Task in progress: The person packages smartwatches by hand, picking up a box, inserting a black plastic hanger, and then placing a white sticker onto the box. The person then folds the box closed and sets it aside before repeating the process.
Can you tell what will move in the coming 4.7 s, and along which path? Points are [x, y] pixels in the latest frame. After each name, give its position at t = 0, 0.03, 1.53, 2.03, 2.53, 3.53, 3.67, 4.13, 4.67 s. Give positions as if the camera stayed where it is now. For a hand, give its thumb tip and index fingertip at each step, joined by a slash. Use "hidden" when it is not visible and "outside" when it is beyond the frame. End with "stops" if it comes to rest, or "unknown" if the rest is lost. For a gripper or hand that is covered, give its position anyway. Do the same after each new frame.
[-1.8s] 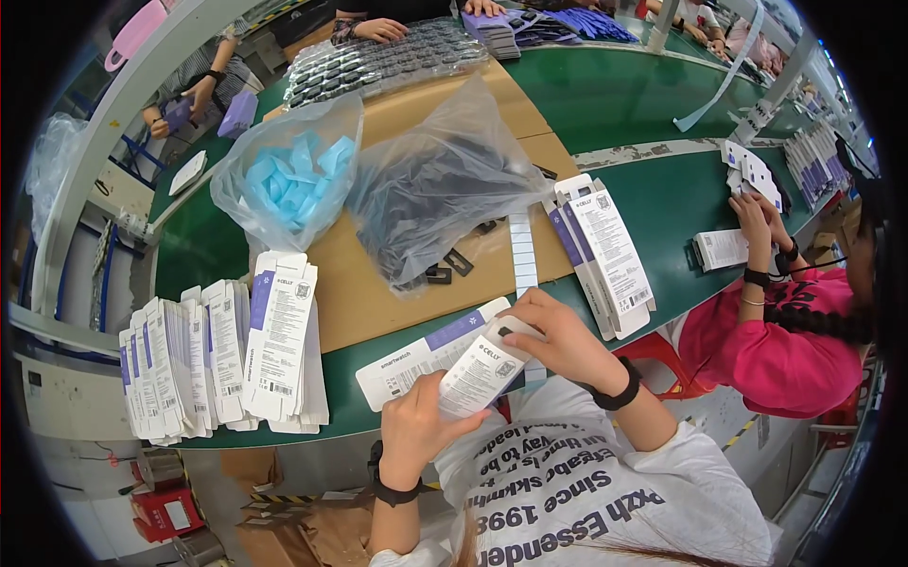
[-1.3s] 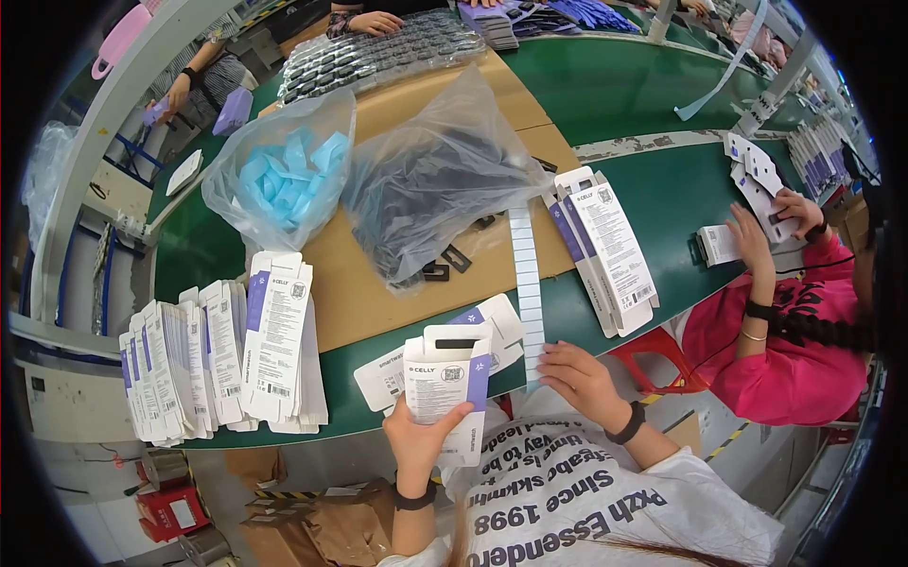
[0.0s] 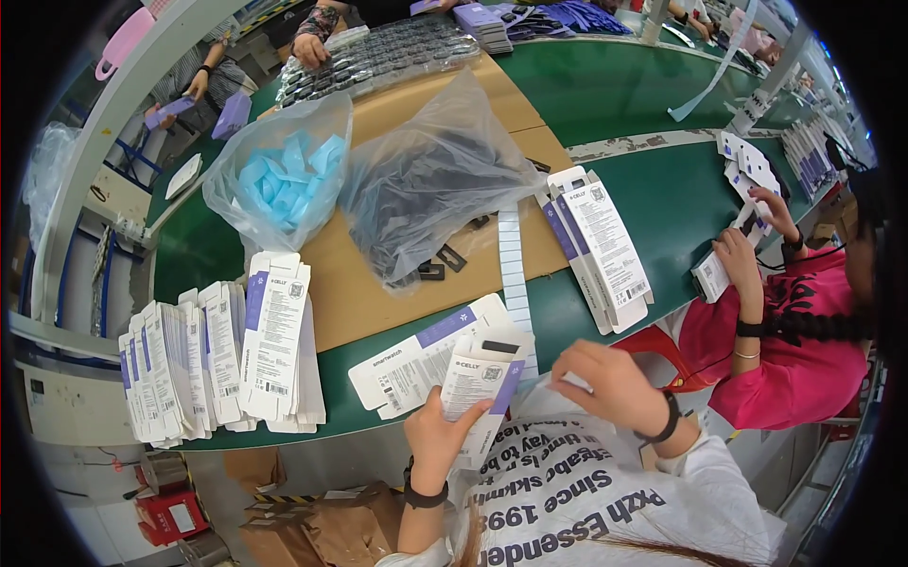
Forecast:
white and purple smartwatch box: [480, 393] [481, 393] [607, 233] [615, 236] stops
white and purple smartwatch box: [424, 357] [424, 357] [424, 357] [440, 349] [417, 350] [441, 364] [444, 365] [466, 366] [436, 389]
black plastic hanger: [499, 346] [502, 348] [570, 178] hidden hidden hidden hidden hidden hidden
black plastic hanger: [451, 257] [451, 257] [451, 257] [451, 257] [515, 275] [498, 318] [496, 321] [501, 326] [453, 339]
left hand: [486, 403]/[453, 392] [486, 403]/[453, 394] [608, 267]/[572, 230] [453, 391]/[418, 328] [460, 398]/[412, 336] [475, 402]/[432, 360] [475, 402]/[432, 360] [481, 405]/[442, 365] [455, 401]/[428, 387]
right hand: [553, 386]/[561, 377] [552, 384]/[560, 371] [630, 276]/[638, 226] [473, 271]/[477, 260] [517, 294]/[522, 277] [507, 332]/[513, 316] [506, 329]/[505, 297] [501, 338]/[494, 315] [537, 370]/[530, 348]

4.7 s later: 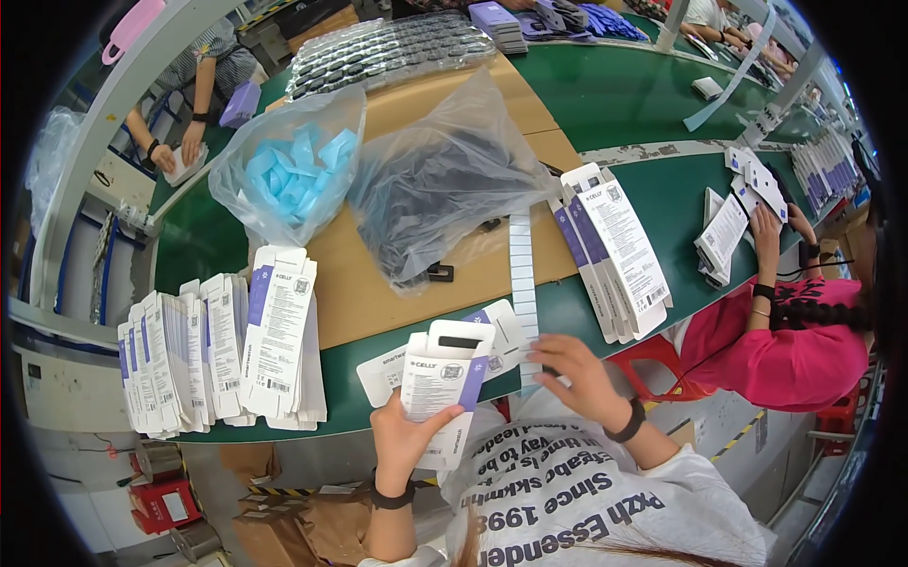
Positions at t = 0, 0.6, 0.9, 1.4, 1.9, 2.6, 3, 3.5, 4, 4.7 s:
white and purple smartwatch box: [441, 394] [464, 394] [489, 402] [496, 402] [554, 351] [627, 249] stops
white and purple smartwatch box: [396, 369] [396, 369] [396, 369] [396, 369] [396, 369] [396, 369] [396, 369] [396, 369] [396, 369] [439, 353]
black plastic hanger: [457, 342] [478, 346] [512, 356] [518, 361] [568, 279] hidden hidden hidden hidden hidden
black plastic hanger: hidden hidden hidden hidden hidden hidden [553, 167] [553, 167] [532, 139] hidden
left hand: [456, 404]/[429, 390] [477, 403]/[451, 395] [499, 414]/[462, 404] [504, 422]/[461, 422] [554, 368]/[529, 341] [567, 277]/[526, 245] [446, 232]/[423, 191] [515, 199]/[512, 197] [529, 159]/[523, 156] [500, 404]/[484, 362]
right hand: [539, 375]/[533, 353] [542, 393]/[543, 389] [538, 366]/[543, 359] [525, 360]/[531, 334] [647, 280]/[638, 255] [652, 275]/[660, 239] [614, 301]/[636, 245] [631, 307]/[659, 248] [657, 361]/[679, 313] [530, 395]/[523, 381]

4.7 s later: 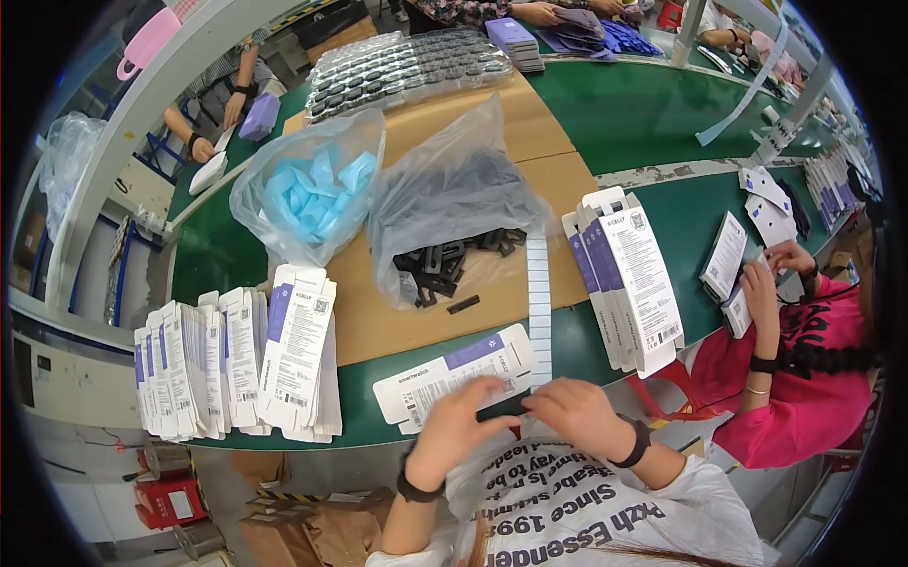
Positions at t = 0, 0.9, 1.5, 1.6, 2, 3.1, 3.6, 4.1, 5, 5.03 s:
white and purple smartwatch box: [454, 377] [481, 404] [498, 413] [498, 413] [505, 412] [512, 421] [505, 419] [456, 432] [482, 434] [482, 434]
black plastic hanger: hidden [550, 355] [532, 382] [531, 382] [526, 386] [528, 390] [524, 383] [470, 389] [500, 395] [500, 396]
left hand: [511, 423]/[497, 383] [490, 436]/[454, 379] [508, 447]/[466, 407] [508, 447]/[467, 407] [506, 447]/[468, 407] [509, 446]/[479, 409] [506, 446]/[474, 409] [478, 444]/[431, 426] [507, 449]/[454, 433] [507, 449]/[454, 433]
right hand: [541, 416]/[534, 403] [556, 377]/[565, 369] [542, 392]/[543, 387] [542, 394]/[544, 387] [535, 392]/[520, 362] [531, 401]/[531, 377] [526, 387]/[524, 367] [549, 403]/[549, 391] [552, 405]/[559, 399] [552, 406]/[559, 399]

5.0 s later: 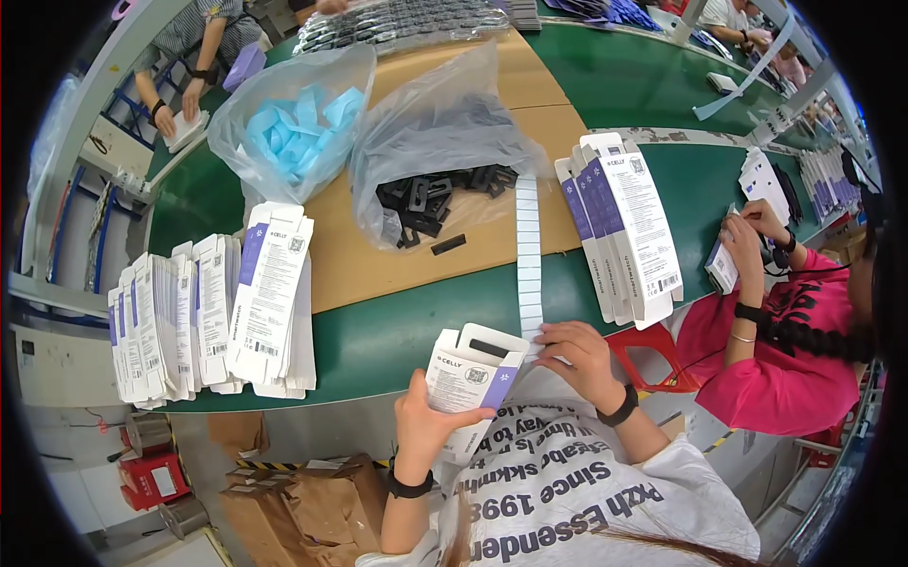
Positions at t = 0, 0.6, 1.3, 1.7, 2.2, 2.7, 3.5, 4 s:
white and purple smartwatch box: [467, 390] [474, 384] [484, 377] [488, 376] [498, 374] [490, 385] [636, 229] [675, 216]
stack of flat smartwatch boxes: [614, 235] [614, 235] [614, 235] [614, 235] [614, 235] [614, 235] [605, 235] [654, 220]
black plastic hanger: [487, 347] [497, 344] [510, 339] [511, 337] [520, 336] [497, 323] [616, 149] hidden
right hand: [540, 362]/[549, 354] [544, 363]/[550, 355] [529, 354]/[541, 344] [523, 346]/[533, 336] [527, 345]/[537, 320] [521, 363]/[523, 309] [658, 258]/[669, 202] [694, 234]/[685, 204]

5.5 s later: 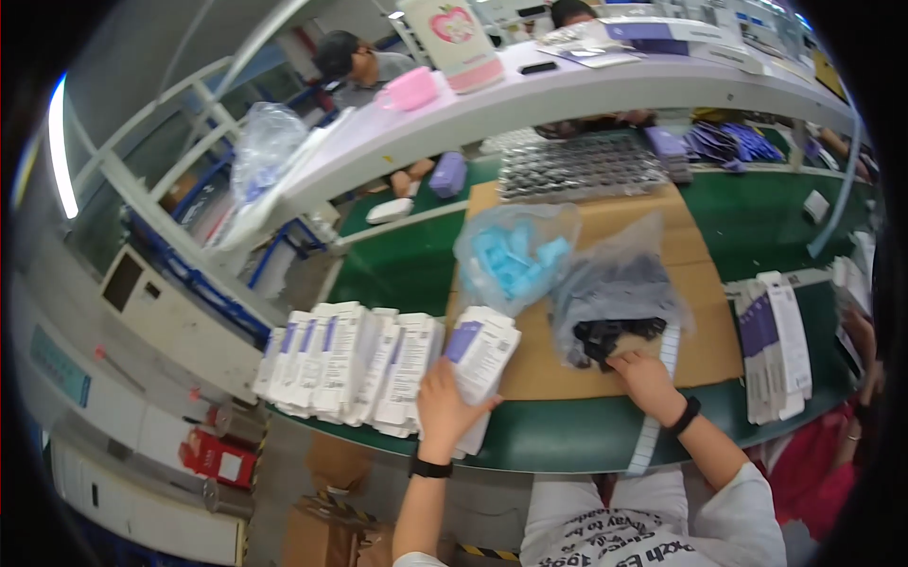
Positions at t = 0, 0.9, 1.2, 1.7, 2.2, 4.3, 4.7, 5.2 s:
white and purple smartwatch box: [475, 364] [605, 422] [622, 426] [624, 434] [610, 452] [569, 469] [593, 471] [611, 466]
strip of white stickers: [658, 397] [658, 397] [658, 397] [658, 397] [658, 397] [632, 401] [651, 395] [651, 395]
black plastic hanger: hidden [652, 387] [649, 397] [647, 412] [633, 427] [587, 431] [620, 440] [633, 436]
left hand: [493, 399]/[444, 361] [602, 462]/[573, 414] [615, 468]/[591, 424] [610, 477]/[589, 436] [603, 485]/[582, 450] [582, 481]/[559, 464] [600, 486]/[560, 479] [612, 493]/[574, 485]
right hand: [617, 380]/[611, 364] [654, 399]/[657, 389] [651, 408]/[654, 405] [647, 425]/[639, 400] [631, 439]/[625, 419] [632, 480]/[637, 477] [647, 460]/[655, 452] [638, 434]/[646, 418]

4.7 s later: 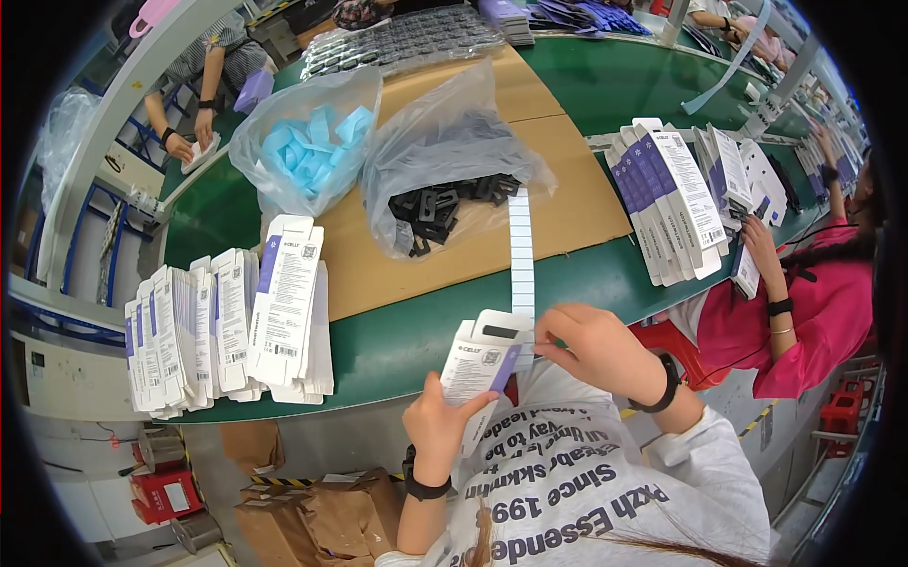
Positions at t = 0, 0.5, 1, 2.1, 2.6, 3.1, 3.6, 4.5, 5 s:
white and purple smartwatch box: [478, 377] [497, 370] [507, 365] [533, 403] [535, 406] [534, 403] [534, 406] [571, 263] [595, 233]
white and purple smartwatch box: [287, 299] [287, 299] [287, 299] [287, 299] [287, 299] [287, 299] [287, 299] [287, 299] [290, 280]
black plastic hanger: [499, 332] [513, 325] [499, 312] [522, 345] [521, 347] [515, 343] [512, 347] [546, 201] [563, 170]
left hand: [495, 390]/[444, 393] [513, 396]/[463, 398] [515, 383]/[494, 366] [510, 377]/[504, 358] [512, 375]/[504, 367] [503, 372]/[500, 363] [507, 380]/[500, 365] [491, 329]/[462, 288] [320, 303]/[257, 293]
right hand: [542, 351]/[550, 340] [519, 321]/[524, 300] [535, 324]/[531, 283] [548, 366]/[539, 353] [545, 365]/[534, 353] [541, 355]/[537, 348] [544, 363]/[538, 355] [574, 333]/[588, 258] [487, 248]/[478, 235]

